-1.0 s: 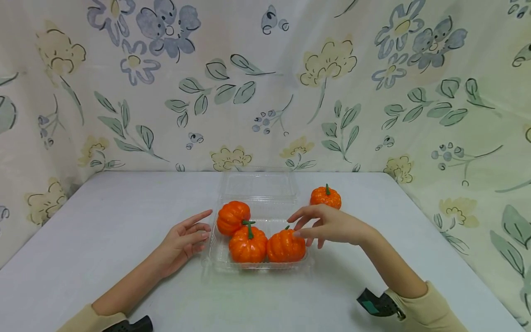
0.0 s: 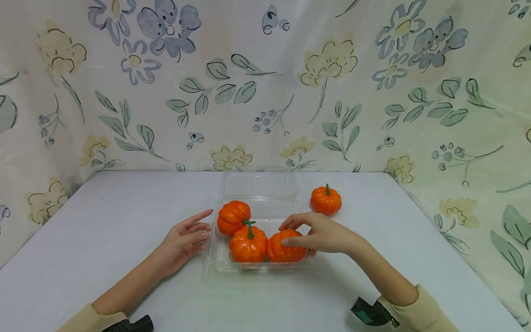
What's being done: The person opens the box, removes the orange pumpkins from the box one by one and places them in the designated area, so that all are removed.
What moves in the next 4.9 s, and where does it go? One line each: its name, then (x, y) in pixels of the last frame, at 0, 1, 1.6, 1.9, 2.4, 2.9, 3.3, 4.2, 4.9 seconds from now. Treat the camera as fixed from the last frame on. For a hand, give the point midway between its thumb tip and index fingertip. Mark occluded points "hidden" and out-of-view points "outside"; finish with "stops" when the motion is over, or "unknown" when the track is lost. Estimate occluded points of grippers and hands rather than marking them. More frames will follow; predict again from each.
small orange pumpkin: (285, 246) (286, 246) (287, 243) (288, 239) (289, 236) (297, 231) (302, 227) (311, 218) (313, 218)
right hand: (282, 240) (281, 243) (284, 240) (286, 235) (291, 233) (303, 229) (308, 227) (320, 219) (319, 219)

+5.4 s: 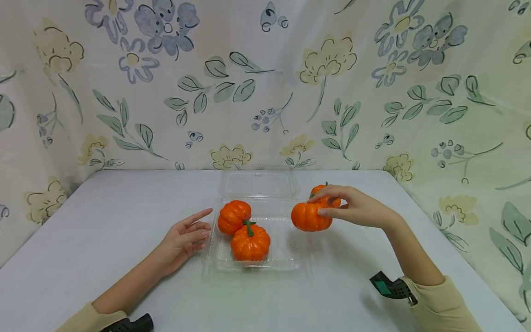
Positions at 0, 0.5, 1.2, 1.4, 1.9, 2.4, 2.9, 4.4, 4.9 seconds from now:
small orange pumpkin: (311, 216) (312, 218) (313, 221) (314, 221) (319, 216) (324, 210) (335, 203) (355, 190) (358, 190)
right hand: (315, 210) (314, 214) (315, 217) (315, 218) (319, 214) (326, 209) (335, 201) (359, 187) (362, 187)

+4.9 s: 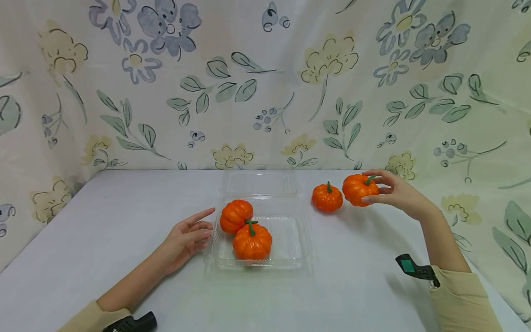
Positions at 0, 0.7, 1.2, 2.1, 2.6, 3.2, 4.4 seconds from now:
small orange pumpkin: (360, 190) (363, 193) (363, 197) (364, 203) stops
right hand: (364, 187) (367, 189) (367, 194) (367, 199) (368, 198) (369, 198) (371, 189)

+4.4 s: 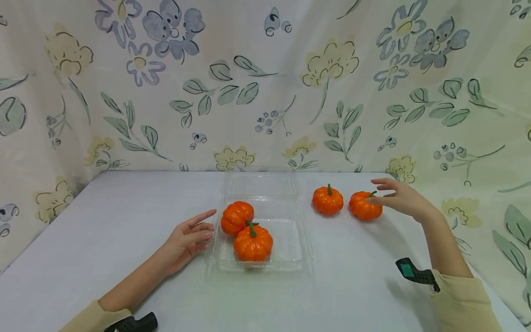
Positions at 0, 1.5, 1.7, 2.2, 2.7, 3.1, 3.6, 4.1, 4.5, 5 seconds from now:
right hand: (371, 192) (313, 197) (303, 202) (282, 216) (268, 228) (257, 239) stops

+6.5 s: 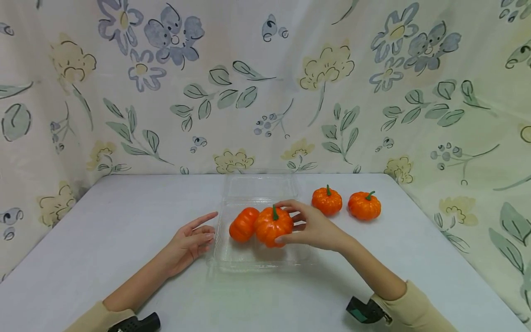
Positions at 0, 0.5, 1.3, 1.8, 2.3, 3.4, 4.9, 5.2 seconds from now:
small orange pumpkin: (273, 227) (278, 223) (285, 216) (293, 212) (307, 211) (331, 220) (336, 225) (336, 227)
right hand: (276, 224) (281, 220) (288, 213) (297, 210) (312, 209) (337, 216) (341, 223) (341, 225)

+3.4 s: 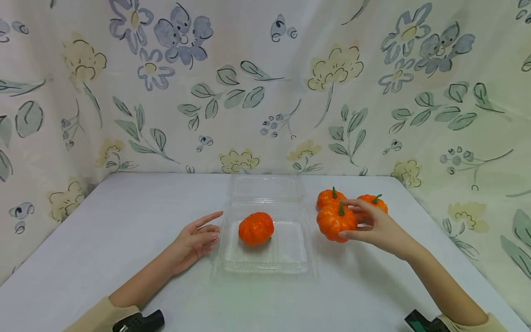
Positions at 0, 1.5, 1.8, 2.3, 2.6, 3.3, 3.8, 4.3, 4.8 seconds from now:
small orange pumpkin: (337, 222) (342, 228) (341, 230) (340, 235) stops
right hand: (343, 219) (347, 226) (347, 228) (345, 232) (345, 233) (346, 233) (354, 228) (359, 224) (359, 219)

